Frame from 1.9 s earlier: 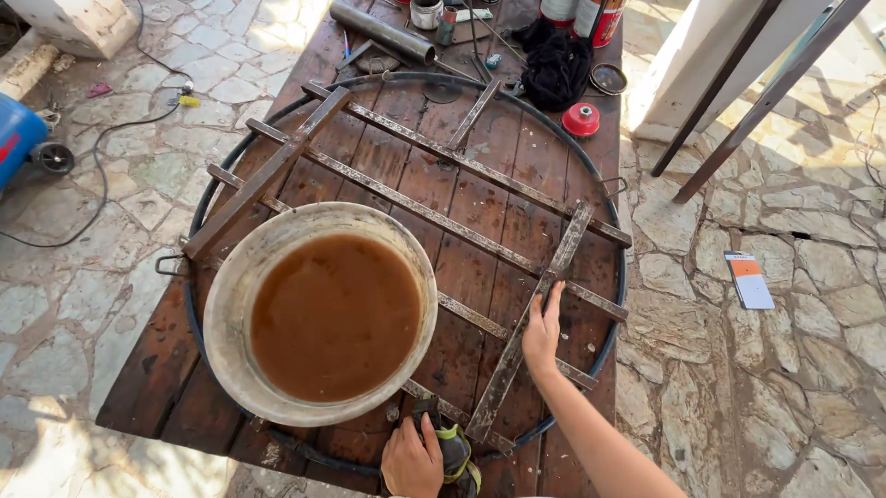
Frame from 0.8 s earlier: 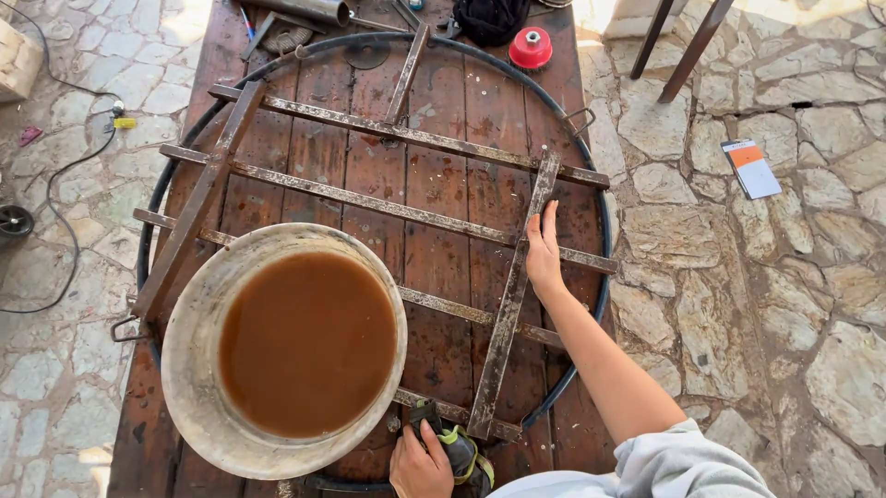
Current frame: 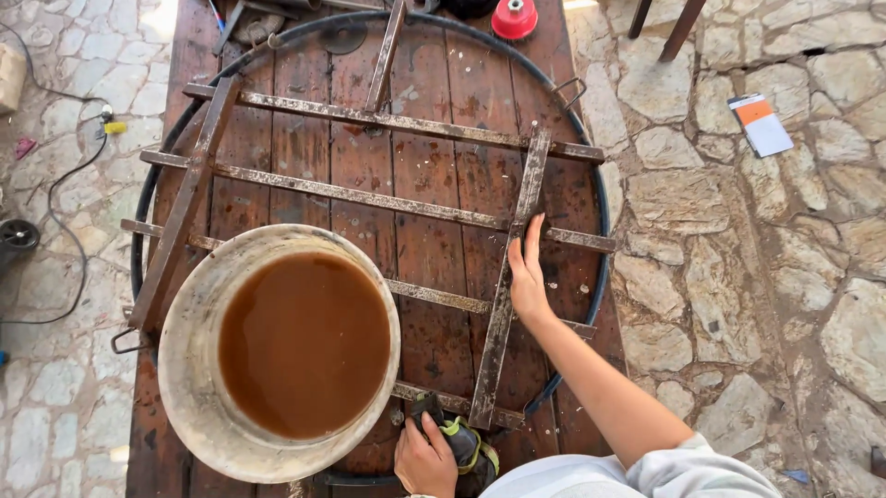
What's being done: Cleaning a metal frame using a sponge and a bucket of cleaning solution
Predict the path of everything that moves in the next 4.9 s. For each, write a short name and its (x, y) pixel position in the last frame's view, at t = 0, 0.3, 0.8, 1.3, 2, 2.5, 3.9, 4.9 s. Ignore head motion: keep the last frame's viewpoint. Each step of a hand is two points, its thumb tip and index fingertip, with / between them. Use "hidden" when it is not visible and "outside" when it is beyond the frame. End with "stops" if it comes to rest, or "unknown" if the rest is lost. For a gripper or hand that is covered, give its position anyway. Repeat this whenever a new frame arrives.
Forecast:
dark abrasive sponge pad: (522, 232) (519, 250) (522, 265) (521, 265) (519, 265) (512, 269) (516, 260) (517, 269)
left hand: (427, 417)/(418, 422) (428, 418)/(418, 425) (430, 414)/(420, 417) (431, 416)/(427, 423) (435, 417)/(436, 431) (434, 409)/(434, 424) stops
right hand: (516, 240)/(541, 215) (515, 263)/(535, 240) (517, 256)/(533, 248) (518, 255)/(530, 255) (508, 280)/(531, 263) (499, 287)/(527, 260) (516, 244)/(529, 255) (521, 247)/(522, 251)

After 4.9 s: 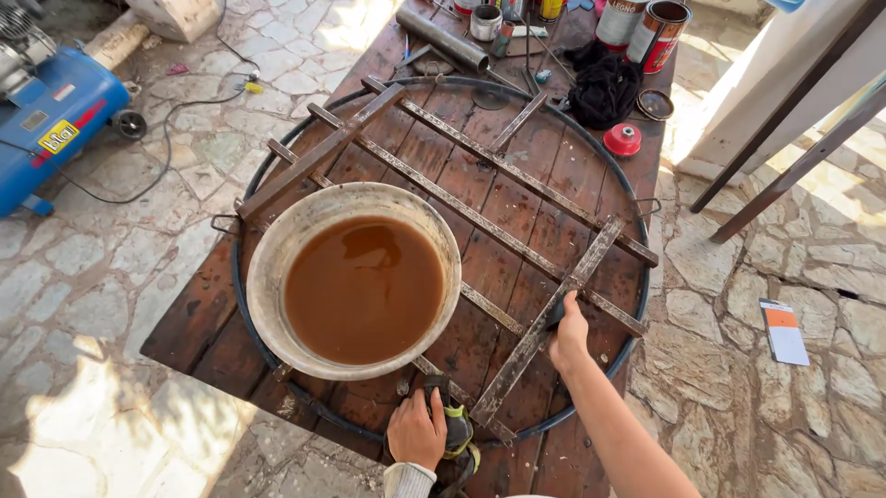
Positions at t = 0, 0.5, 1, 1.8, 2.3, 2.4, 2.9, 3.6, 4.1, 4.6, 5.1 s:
dark abrasive sponge pad: (556, 311) (562, 307) (549, 321) (539, 326) (542, 325) (518, 360) (522, 355) (510, 362) (519, 363) (511, 380) (511, 387)
dark rag with green trim: (454, 429) (453, 425) (452, 428) (418, 439) (422, 441) (423, 437) (420, 432) stops
left hand: (437, 392)/(430, 408) (437, 391)/(425, 390) (434, 393)/(426, 402) (415, 405)/(411, 402) (416, 404)/(413, 406) (417, 402)/(414, 399) (412, 396)/(404, 394) (410, 394)/(402, 402) (412, 393)/(404, 387) (418, 392)/(407, 403) (421, 393)/(410, 402)
right hand: (571, 291)/(565, 302) (564, 302)/(573, 312) (547, 323)/(563, 321) (535, 325)/(558, 325) (537, 325)/(564, 321) (506, 376)/(540, 354) (509, 367)/(540, 352) (498, 377)/(530, 360) (519, 361)/(540, 357) (521, 365)/(535, 369) (521, 374)/(535, 368)

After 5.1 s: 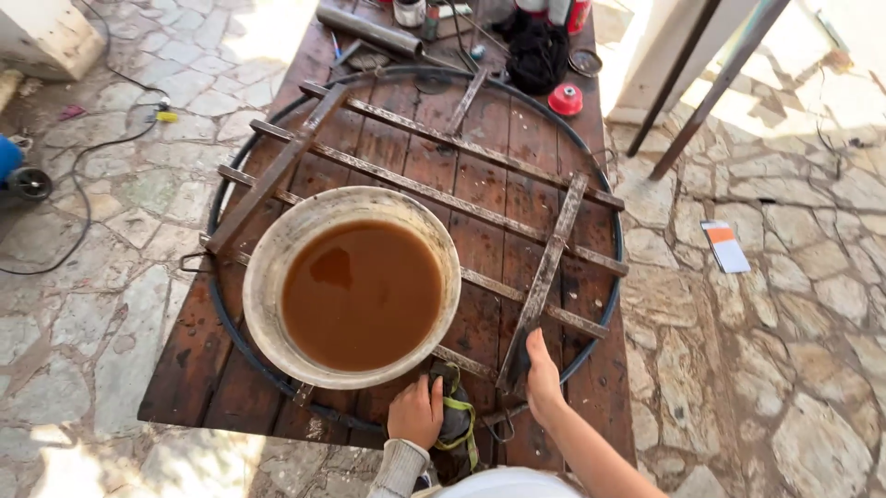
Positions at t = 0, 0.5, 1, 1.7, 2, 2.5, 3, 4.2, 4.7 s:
dark abrasive sponge pad: (523, 351) (527, 333) (526, 342) (525, 287) (380, 243) (351, 317) (347, 265) (538, 365) (545, 358)
dark rag with green trim: (451, 412) (454, 412) (454, 409) (462, 405) (451, 360) (459, 381) (468, 402) (462, 425) (461, 432)
left hand: (440, 381)/(431, 392) (441, 377)/(432, 394) (442, 376)/(432, 392) (450, 372)/(439, 384) (457, 368)/(448, 374) (445, 357)/(438, 370) (459, 374)/(448, 393) (454, 394)/(448, 386) (458, 400)/(451, 392)
right hand: (531, 337)/(540, 329) (537, 311)/(542, 311) (533, 324)/(539, 321) (547, 262)/(519, 261) (381, 266)/(386, 230) (350, 319)/(350, 302) (353, 256)/(348, 224) (548, 352)/(554, 341) (561, 338)/(551, 327)

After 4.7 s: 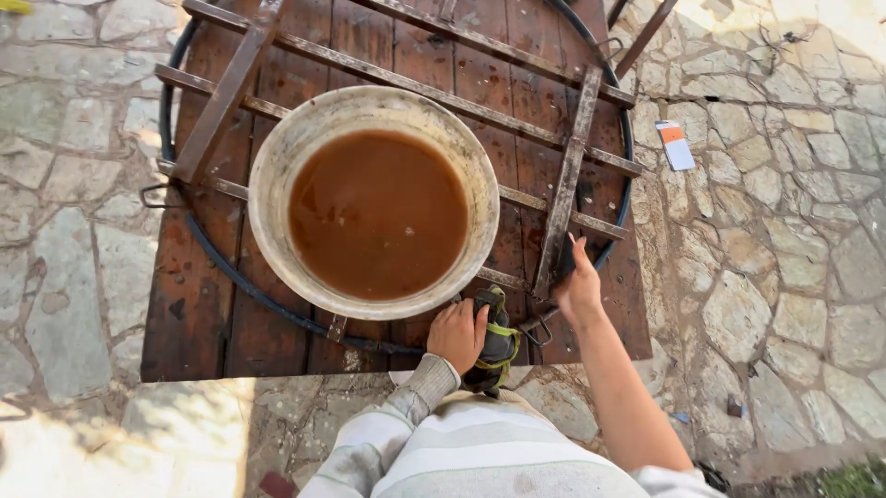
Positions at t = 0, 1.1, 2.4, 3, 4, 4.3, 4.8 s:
dark abrasive sponge pad: (566, 259) (560, 285) (579, 251) (571, 241) (580, 226) (577, 235) (578, 222)
dark rag with green trim: (491, 339) (485, 338) (458, 331) (462, 337) stops
left hand: (488, 310)/(473, 303) (476, 312)/(461, 311) (447, 308)/(436, 309) (448, 310)/(435, 312) stops
right hand: (587, 238)/(567, 228) (560, 298)/(568, 267) (571, 268)/(582, 242) (574, 248)/(569, 239) (586, 224)/(577, 219) (583, 234)/(574, 228) (587, 219)/(576, 216)

